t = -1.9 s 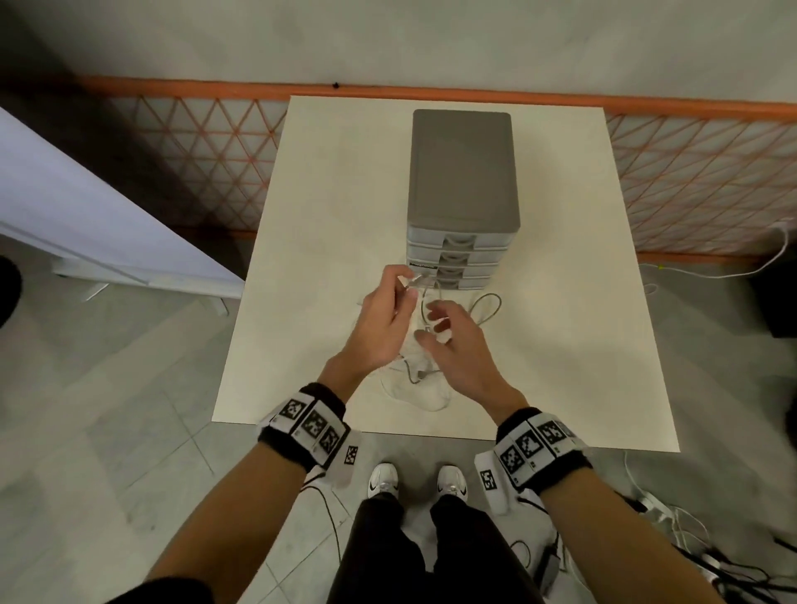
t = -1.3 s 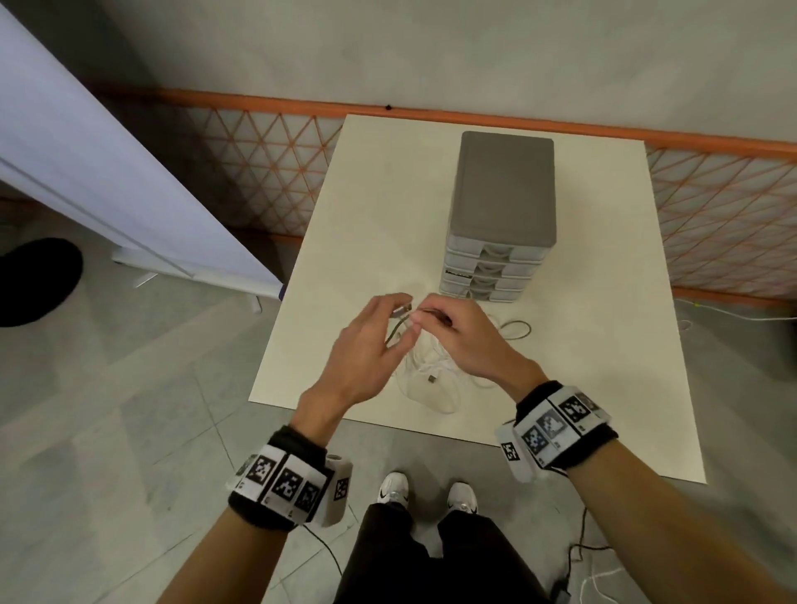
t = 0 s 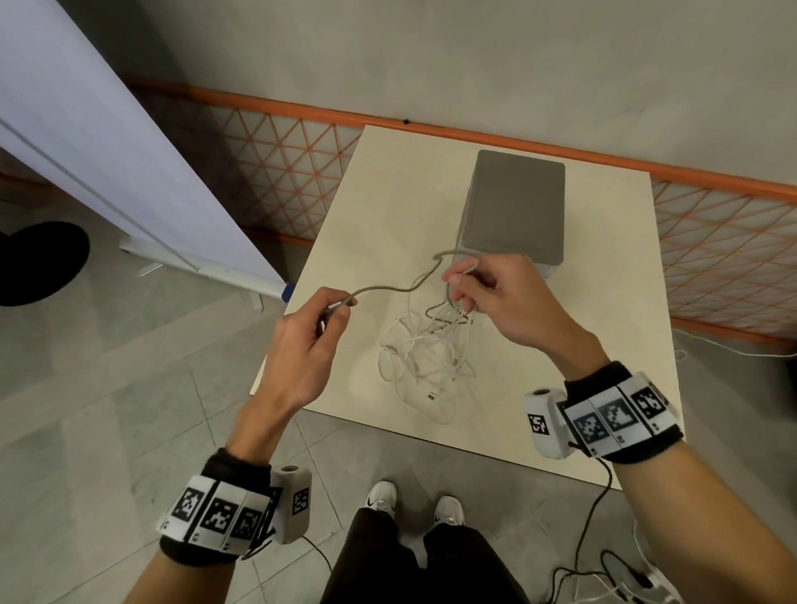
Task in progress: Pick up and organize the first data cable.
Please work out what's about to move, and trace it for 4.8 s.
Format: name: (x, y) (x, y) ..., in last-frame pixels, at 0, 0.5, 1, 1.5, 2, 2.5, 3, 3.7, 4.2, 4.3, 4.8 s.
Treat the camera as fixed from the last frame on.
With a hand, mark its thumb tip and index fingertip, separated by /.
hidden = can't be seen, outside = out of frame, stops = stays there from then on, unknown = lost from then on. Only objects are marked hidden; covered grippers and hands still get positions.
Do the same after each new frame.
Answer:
gray braided data cable: (417, 281) (390, 251) (345, 271) (342, 265) (323, 259) (310, 253) (330, 247) (294, 290) (311, 301) (312, 303) (364, 316)
left hand: (342, 305)/(356, 306) (414, 298)/(417, 314) (367, 298)/(381, 314) (366, 292)/(381, 306) (348, 280)/(361, 296) (325, 279)/(330, 300) (357, 266)/(368, 290) (274, 306)/(290, 327) (295, 329)/(288, 340) (297, 326)/(291, 336) (352, 334)/(344, 340)
right hand: (456, 275)/(450, 286) (409, 298)/(409, 277) (439, 342)/(436, 345) (409, 342)/(411, 351) (397, 334)/(391, 338) (387, 281)/(383, 277) (390, 246)/(384, 236) (408, 317)/(401, 309) (393, 297)/(380, 290) (397, 292)/(383, 289) (399, 336)/(393, 339)

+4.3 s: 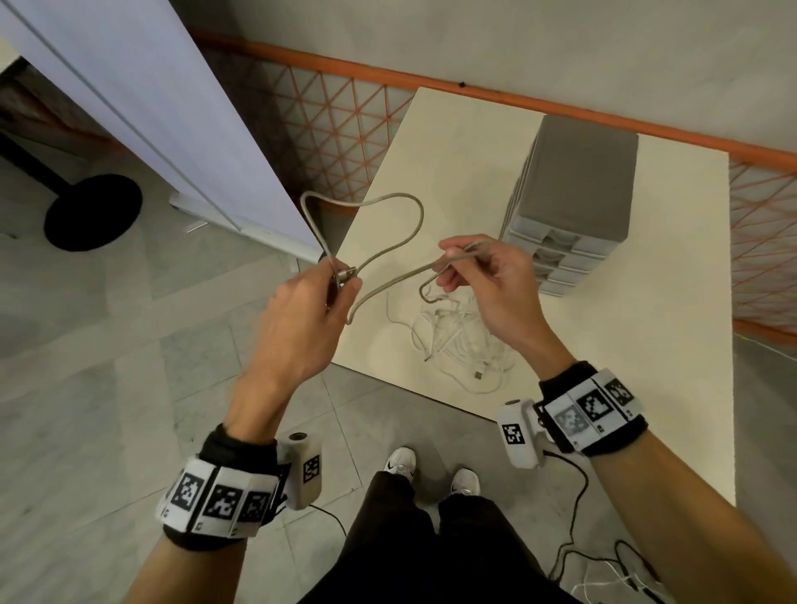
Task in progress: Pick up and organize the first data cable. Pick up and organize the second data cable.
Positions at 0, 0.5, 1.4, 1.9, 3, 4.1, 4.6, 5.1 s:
gray braided data cable: (374, 255) (417, 276) (391, 323) (313, 290) (430, 295) (470, 309) (431, 349) (420, 318)
thin white data cable: hidden hidden hidden hidden (457, 325) (470, 267) (502, 250) (462, 242)
left hand: (356, 278)/(347, 288) (403, 293)/(394, 299) (353, 285)/(352, 299) (323, 287)/(329, 302) (431, 295)/(434, 311) (437, 152)/(445, 180) (489, 235)/(487, 257) (422, 173)/(439, 204)
right hand: (455, 253)/(442, 249) (447, 300)/(441, 304) (428, 380)/(421, 351) (301, 383)/(308, 389) (457, 338)/(460, 338) (498, 297)/(494, 317) (497, 239)/(494, 268) (482, 286)/(487, 302)

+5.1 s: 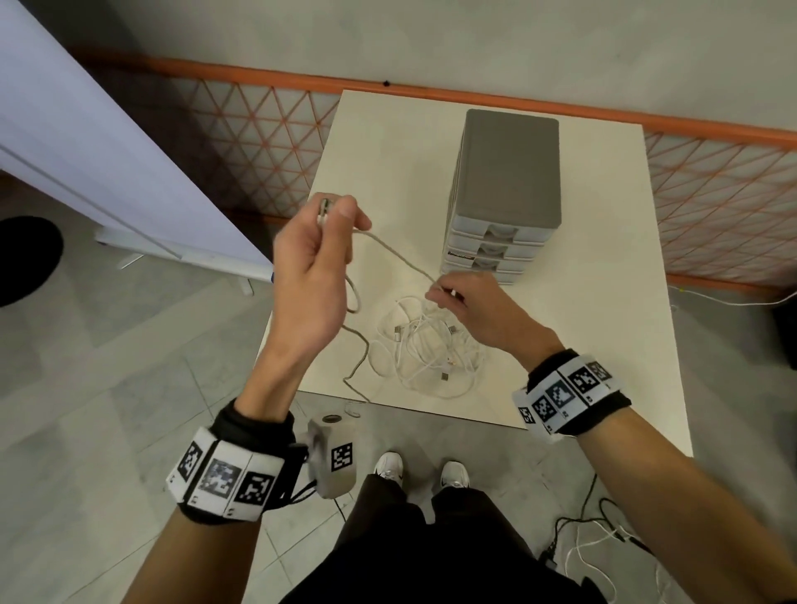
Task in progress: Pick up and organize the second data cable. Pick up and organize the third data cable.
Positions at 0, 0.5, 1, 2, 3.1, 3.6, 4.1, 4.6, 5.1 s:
gray braided data cable: (361, 349) (343, 369) (334, 376) (359, 373) (231, 466) (292, 422) (338, 389) (374, 363) (428, 359)
thin white data cable: (398, 257) (390, 304) (422, 296) (358, 242) (268, 487) (348, 426) (348, 390) (366, 395) (441, 395)
thick white data cable: hidden hidden hidden hidden hidden (387, 357) (395, 303) (428, 279) (432, 300)
left hand: (338, 198)/(361, 228) (288, 221)/(311, 252) (347, 259)/(359, 277) (328, 268)/(331, 297) (233, 370)/(236, 400) (355, 324)/(345, 346) (381, 291)/(385, 300) (397, 259)/(398, 288) (428, 245)/(446, 265)
right hand: (429, 293)/(437, 308) (462, 292)/(456, 300) (448, 228)/(440, 223) (424, 312)/(427, 325) (366, 422)/(384, 415) (384, 355)/(393, 349) (414, 293)/(409, 300) (457, 284)/(453, 298) (428, 308)/(430, 319)

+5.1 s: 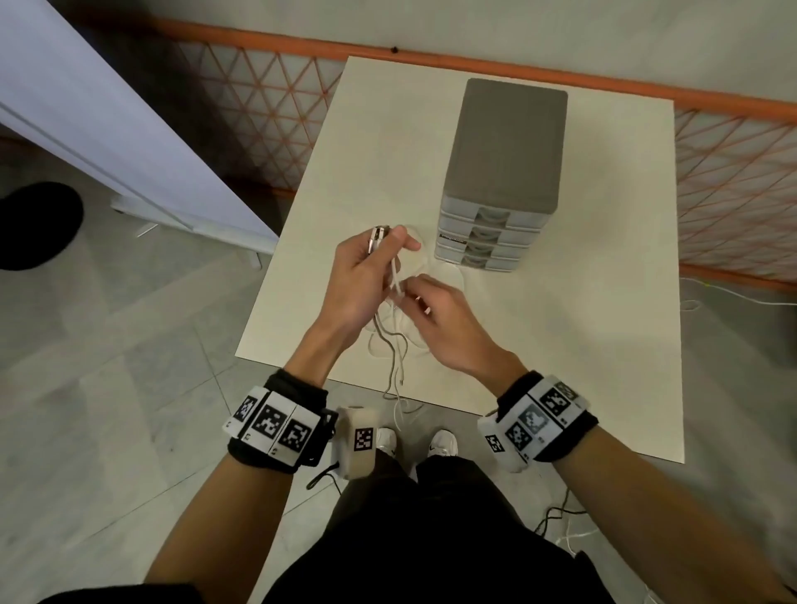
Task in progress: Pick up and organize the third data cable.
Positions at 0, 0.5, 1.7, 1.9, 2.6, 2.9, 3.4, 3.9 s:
gray braided data cable: (390, 349) (345, 365) (328, 380) (327, 376) (287, 341) (257, 359) (247, 357) (238, 354)
thin white data cable: (400, 386) hidden hidden hidden (300, 335) (270, 347) (263, 347) (256, 348)
thick white data cable: (401, 286) (421, 266) (362, 295) (353, 294) (334, 306) (329, 296) (344, 285) (304, 263)
left hand: (397, 228)/(415, 250) (347, 314)/(352, 313) (315, 223)/(328, 243) (304, 216)/(314, 204) (229, 196)/(241, 213) (236, 206)/(242, 230) (342, 278)/(325, 295) (193, 223)/(213, 237)
right hand: (399, 294)/(400, 306) (447, 238)/(428, 255) (354, 278)/(352, 262) (349, 274)/(344, 281) (369, 314)/(370, 324) (407, 281)/(405, 306) (342, 275)/(361, 294) (392, 321)/(397, 332)

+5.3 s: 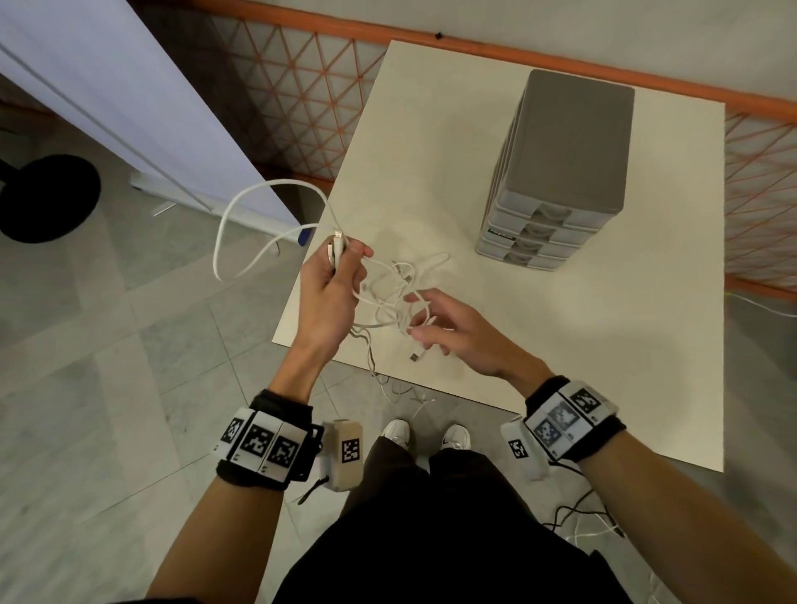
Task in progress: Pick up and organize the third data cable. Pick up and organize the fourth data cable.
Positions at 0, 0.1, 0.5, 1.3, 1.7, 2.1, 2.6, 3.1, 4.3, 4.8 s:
gray braided data cable: (370, 355) (369, 356) hidden hidden hidden hidden hidden hidden (406, 301) (373, 349)
thick white data cable: (299, 237) (304, 240) (265, 298) (358, 335) (391, 305) (393, 296) hidden hidden hidden hidden
long white data cable: hidden hidden (383, 320) (383, 320) (383, 320) (430, 311) (567, 321) (607, 310) (479, 284) (477, 271)
left hand: (354, 243)/(368, 259) (354, 246)/(368, 262) (307, 317)/(301, 349) (378, 327)/(359, 351) (408, 299)/(391, 323) (407, 285)/(400, 313) (483, 231)/(487, 255) (494, 211)/(502, 225) (378, 106)/(392, 142) (353, 162)/(363, 194)
right hand: (413, 330)/(404, 312) (409, 316)/(403, 313) (405, 344)/(407, 352) (432, 362)/(414, 349) (447, 357)/(430, 349) (450, 333)/(441, 331) (499, 250)/(503, 240) (510, 251)/(517, 225) (473, 296)/(476, 270) (454, 281)/(465, 304)

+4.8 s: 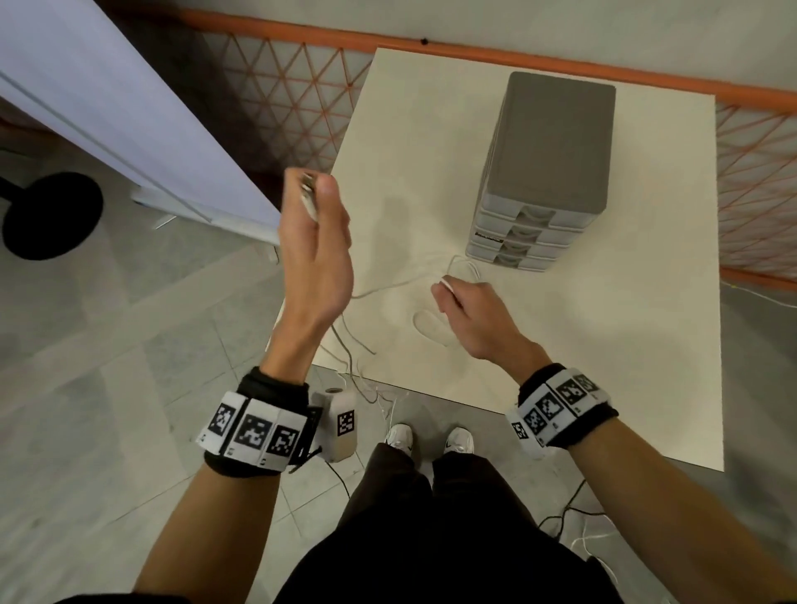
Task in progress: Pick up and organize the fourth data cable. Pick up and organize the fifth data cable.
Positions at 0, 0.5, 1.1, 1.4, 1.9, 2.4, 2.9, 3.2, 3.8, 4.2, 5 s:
gray braided data cable: (347, 359) (344, 361) (341, 364) (326, 368) hidden hidden hidden hidden hidden hidden hidden
long white data cable: (408, 286) (426, 279) (390, 276) (384, 275) (439, 309) (450, 331) (394, 333) (345, 369) (248, 510) (328, 440) (409, 289)
short white data cable: hidden hidden hidden hidden hidden hidden (396, 347) (396, 347) (396, 347) (395, 326) (433, 306)
left hand: (319, 175)/(332, 206) (407, 254)/(413, 255) (315, 241)/(324, 270) (267, 237)/(282, 268) (326, 268)/(333, 281) (423, 262)/(437, 282) (368, 258)/(369, 289) (334, 298)/(330, 331) (144, 341)/(146, 392) (353, 315)/(350, 341) (420, 281)/(425, 299)
right hand: (436, 286)/(449, 309) (431, 268)/(435, 294) (445, 290)/(445, 305) (467, 286)/(462, 292) (484, 216)/(478, 213) (437, 255)/(427, 236) (429, 274)/(413, 262) (363, 303)/(356, 301) (365, 365)/(352, 357) (424, 327)/(418, 325) (460, 305)/(459, 306)

